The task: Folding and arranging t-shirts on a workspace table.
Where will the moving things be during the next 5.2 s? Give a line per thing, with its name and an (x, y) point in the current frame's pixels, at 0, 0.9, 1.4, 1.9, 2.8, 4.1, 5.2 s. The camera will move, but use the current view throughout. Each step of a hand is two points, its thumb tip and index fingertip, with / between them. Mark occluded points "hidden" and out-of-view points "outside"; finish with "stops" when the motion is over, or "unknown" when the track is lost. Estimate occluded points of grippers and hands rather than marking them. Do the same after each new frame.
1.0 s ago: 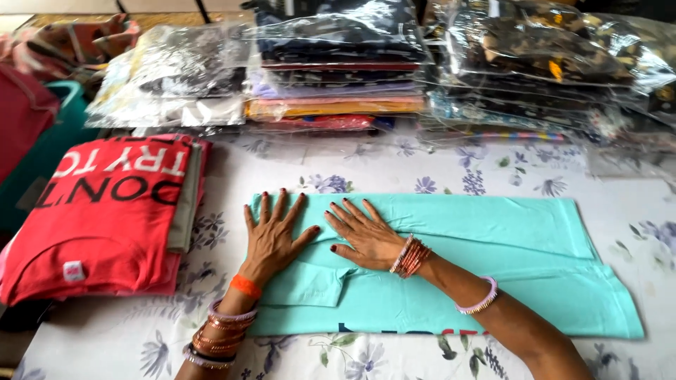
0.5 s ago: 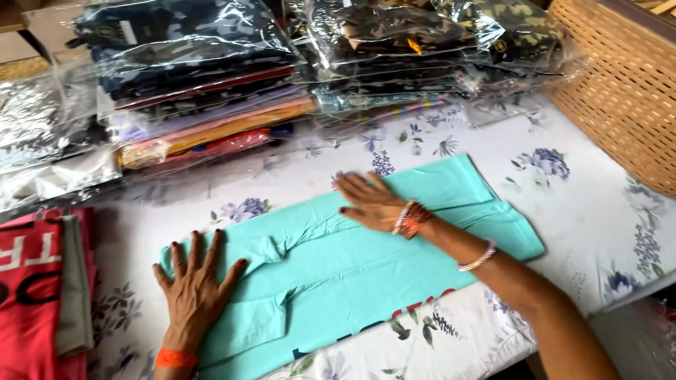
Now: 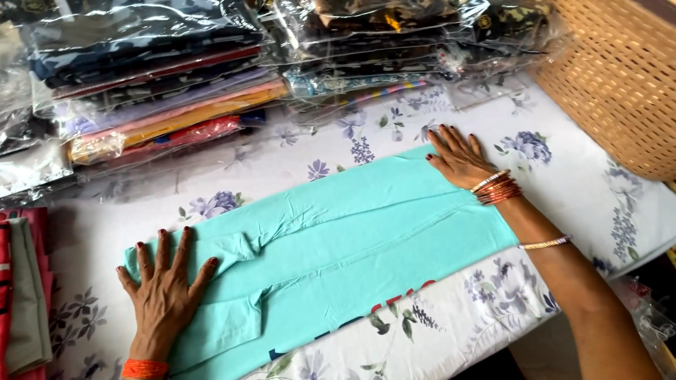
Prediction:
turquoise t-shirt: (333, 259) (318, 265) (327, 259) (331, 256) (265, 307) (228, 297) (238, 289)
left hand: (214, 265)/(185, 232) (213, 265)/(182, 233) (211, 263)/(182, 232) (225, 260)/(182, 225) (113, 345)/(137, 281) outside (347, 320)/(344, 319)
right hand: (430, 159)/(431, 133) (451, 176)/(468, 175) (448, 182)/(467, 177) (450, 176)/(452, 172) (297, 190)/(294, 178) (140, 321)/(136, 285) (301, 190)/(299, 184)

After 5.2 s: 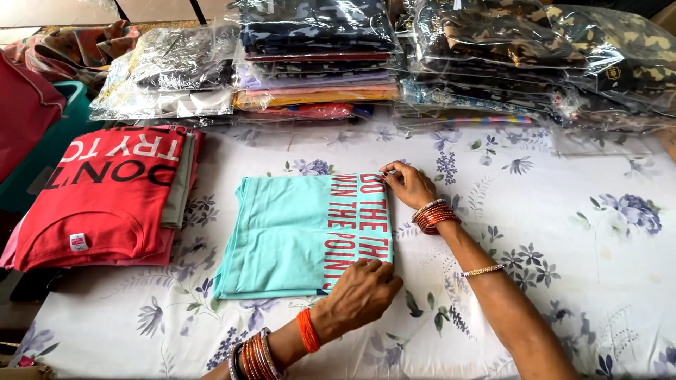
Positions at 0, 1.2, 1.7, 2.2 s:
turquoise t-shirt: (308, 234) (401, 243) stops
left hand: (387, 289)/(384, 287) (361, 314)/(364, 290) (352, 309)/(348, 305) (382, 281)/(374, 270)
right hand: (386, 177)/(385, 173) (501, 294)/(499, 276) (520, 297)/(516, 288) (500, 282)/(493, 262)

